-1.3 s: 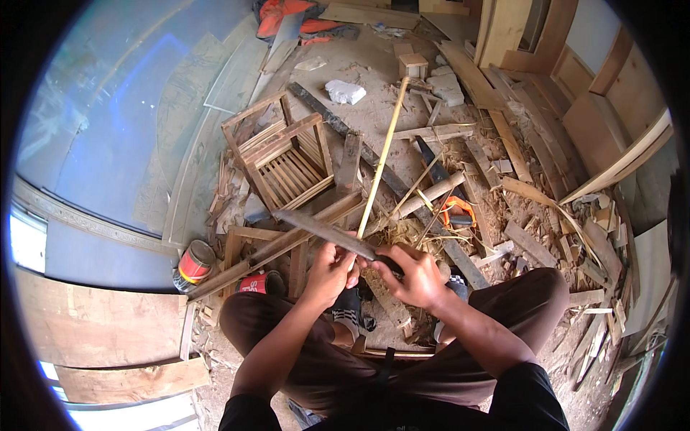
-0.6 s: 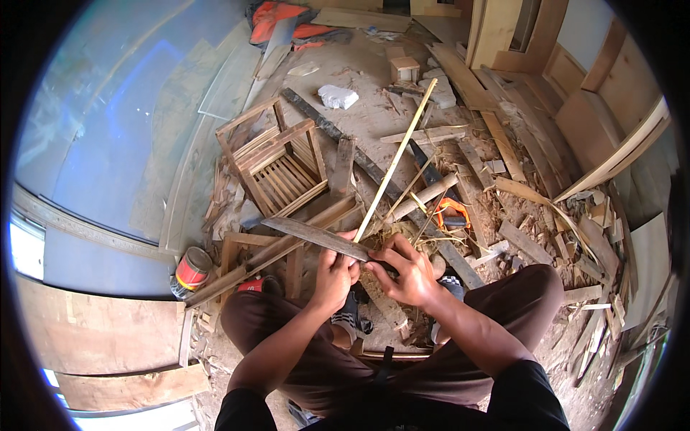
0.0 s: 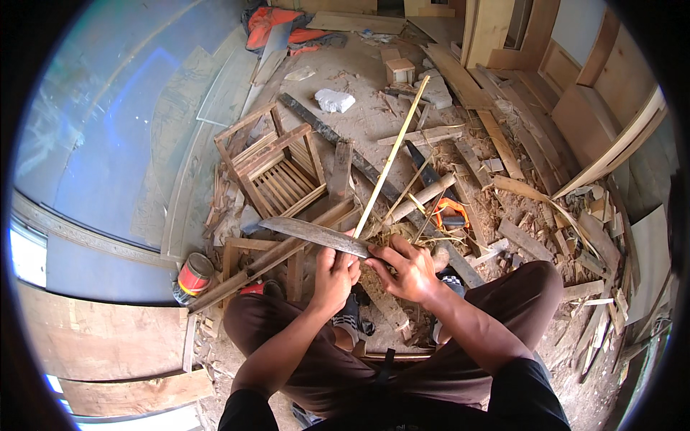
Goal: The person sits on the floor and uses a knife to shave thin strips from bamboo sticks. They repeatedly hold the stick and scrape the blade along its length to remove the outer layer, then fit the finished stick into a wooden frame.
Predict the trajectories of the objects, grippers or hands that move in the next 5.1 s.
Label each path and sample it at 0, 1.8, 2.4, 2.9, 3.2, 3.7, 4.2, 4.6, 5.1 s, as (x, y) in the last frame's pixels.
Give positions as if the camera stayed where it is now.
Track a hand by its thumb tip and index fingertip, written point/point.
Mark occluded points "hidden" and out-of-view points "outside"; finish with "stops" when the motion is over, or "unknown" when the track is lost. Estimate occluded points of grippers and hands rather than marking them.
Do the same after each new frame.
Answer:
thin bamboo strip: (391, 159) (308, 233) (303, 273) (318, 297) (317, 299) (322, 289) (324, 284) (326, 283) (330, 280)
long knife with wooden handle: (329, 238) (451, 185) (406, 271) (343, 308) (353, 306) (391, 303) (369, 298) (367, 300) (390, 301)
left hand: (349, 243)/(354, 230) (288, 241)/(284, 237) (283, 272)/(291, 273) (296, 304)/(305, 304) (294, 307)/(303, 307) (303, 293)/(311, 294) (303, 284)/(311, 286) stops
right hand: (371, 263)/(374, 251) (457, 193)/(454, 199) (412, 289)/(408, 276) (372, 327)/(360, 311) (376, 324)/(365, 306) (398, 320)/(392, 306) (379, 310)/(375, 294) (383, 313)/(378, 300) (394, 312)/(391, 301)

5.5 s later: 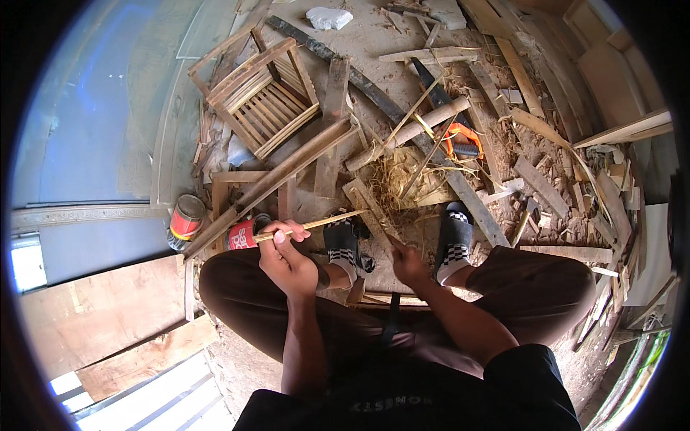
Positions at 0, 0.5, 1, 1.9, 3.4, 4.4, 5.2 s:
long knife with wooden handle: (386, 233) (377, 236) (375, 237) (382, 238) (374, 234) (375, 229) (369, 222)
left hand: (276, 230)/(291, 229) (281, 236)/(295, 231) (282, 236)/(295, 234) (273, 237)/(287, 234) (270, 243)/(284, 242) (280, 234)/(293, 235) (264, 239)/(277, 237)
right hand: (392, 249)/(387, 235) (381, 251)/(378, 233) (382, 251)/(378, 237) (385, 248)/(379, 236) (380, 248)/(373, 231) (380, 240)/(376, 228) (370, 231)/(367, 219)

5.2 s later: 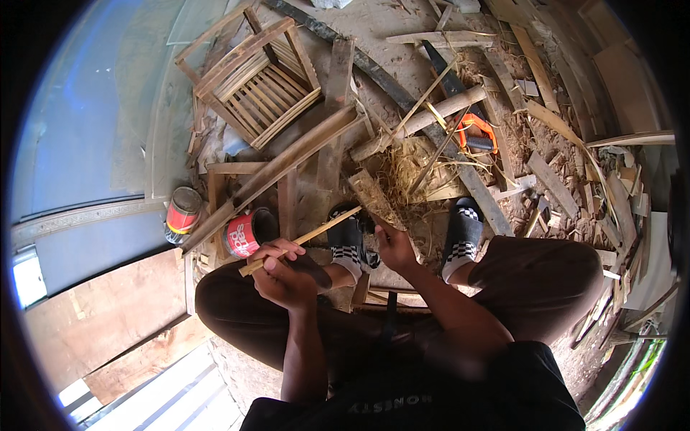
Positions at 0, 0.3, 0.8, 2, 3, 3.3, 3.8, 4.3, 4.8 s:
thin bamboo strip: (304, 238) (304, 235) (300, 232) (302, 228) (328, 150) (325, 167) (317, 170) (321, 183) (426, 102)
long knife with wooden handle: (375, 219) (382, 222) (374, 217) (384, 223) (553, 121) (497, 134) (476, 144) (384, 209) (421, 148)
left hand: (263, 256)/(277, 250) (266, 254)/(280, 248) (257, 256)/(270, 248) (253, 254)/(267, 246) (167, 142)/(181, 131) (168, 136)/(184, 129) (172, 135)/(189, 112) (194, 109)/(220, 93) (414, 173)/(414, 161)
right hand: (376, 228)/(373, 215) (386, 228)/(384, 215) (380, 228)/(378, 214) (390, 231)/(389, 221) (543, 157)/(521, 162) (495, 186)/(476, 188) (466, 221)/(463, 200) (422, 276)/(423, 272) (410, 206)/(414, 213)

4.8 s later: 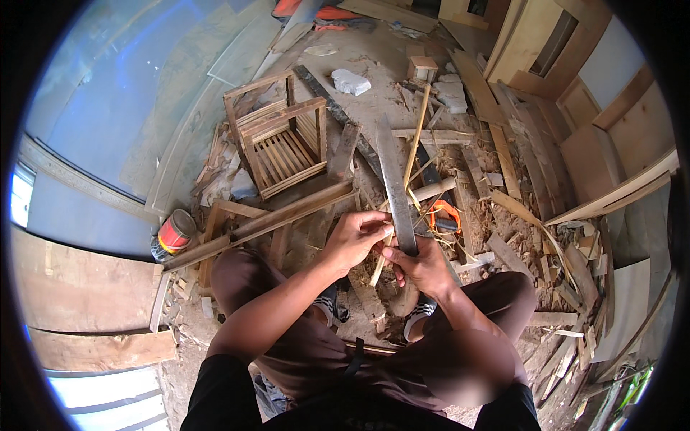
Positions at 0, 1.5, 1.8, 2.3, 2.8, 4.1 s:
thin bamboo strip: (406, 181) (358, 213) (314, 258) (305, 272) (322, 268) (312, 262)
long knife with wooden handle: (399, 210) (404, 212) (396, 226) (370, 267) (360, 278) (360, 281)
left hand: (391, 228)/(392, 222) (284, 207)/(325, 217) (242, 251)/(284, 268) (240, 275)/(278, 288) (275, 272)/(292, 291) (257, 259)/(277, 280)
right hand: (387, 249)/(388, 256) (389, 214)/(385, 219) (400, 223)/(383, 248) (383, 276)/(373, 295) (364, 288)/(362, 300) (363, 292)/(365, 304)

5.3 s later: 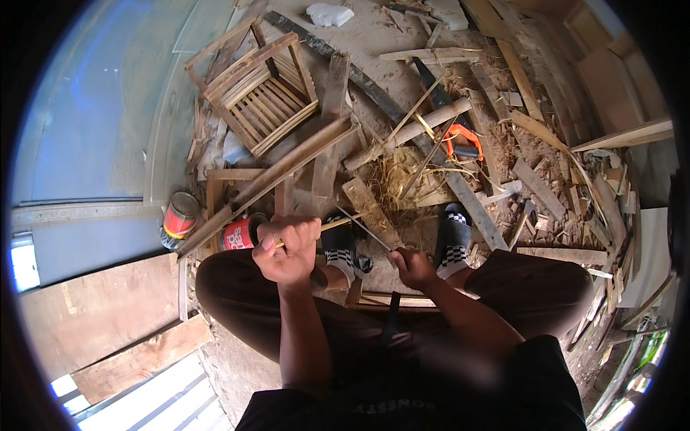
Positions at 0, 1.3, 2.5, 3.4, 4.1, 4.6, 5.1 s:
thin bamboo strip: (322, 227) (311, 232) (308, 226) (303, 225) (305, 228) (308, 225) (303, 230)
long knife with wooden handle: (374, 236) (396, 233) (364, 239) (377, 238) (379, 237) (388, 233) (374, 239)
left hand: (262, 242)/(285, 255) (231, 241)/(274, 255) (232, 242)/(273, 255) (223, 243)/(263, 252) (223, 248)/(266, 253) (221, 247)/(263, 254) (225, 243)/(265, 252)
right hand: (396, 252)/(401, 264) (407, 245)/(409, 249) (389, 265)/(381, 246) (394, 258)/(389, 243) (395, 261)/(388, 245) (397, 258)/(394, 244) (388, 261)/(382, 247)

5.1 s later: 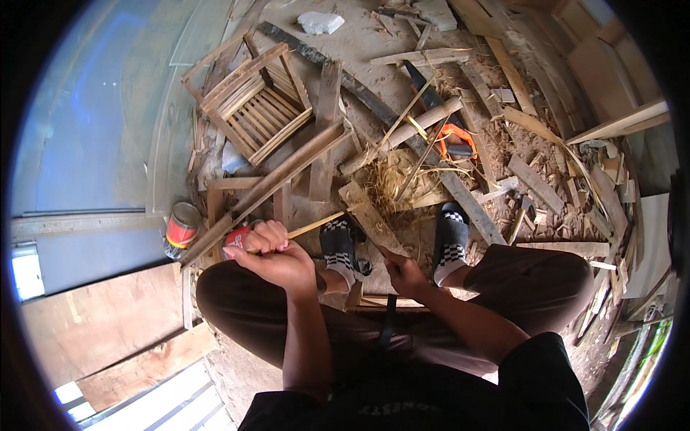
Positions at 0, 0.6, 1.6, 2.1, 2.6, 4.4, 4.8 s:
thin bamboo strip: (299, 232) (309, 225) (308, 221) (305, 222) (305, 223) (293, 92) (288, 51)
long knife with wooden handle: (372, 240) (389, 233) (370, 239) (387, 229) (375, 238) (482, 67) (483, 54)
left hand: (223, 245)/(262, 254) (236, 237)/(273, 254) (235, 232)/(266, 250) (225, 245)/(267, 252) (232, 248)/(276, 249) (160, 122)/(167, 117) (202, 78)/(266, 60)
right hand: (387, 262)/(380, 248) (398, 257)/(394, 243) (387, 260)/(380, 241) (396, 258)/(391, 242) (388, 260)/(383, 243) (472, 87)/(466, 102) (465, 80)/(456, 82)

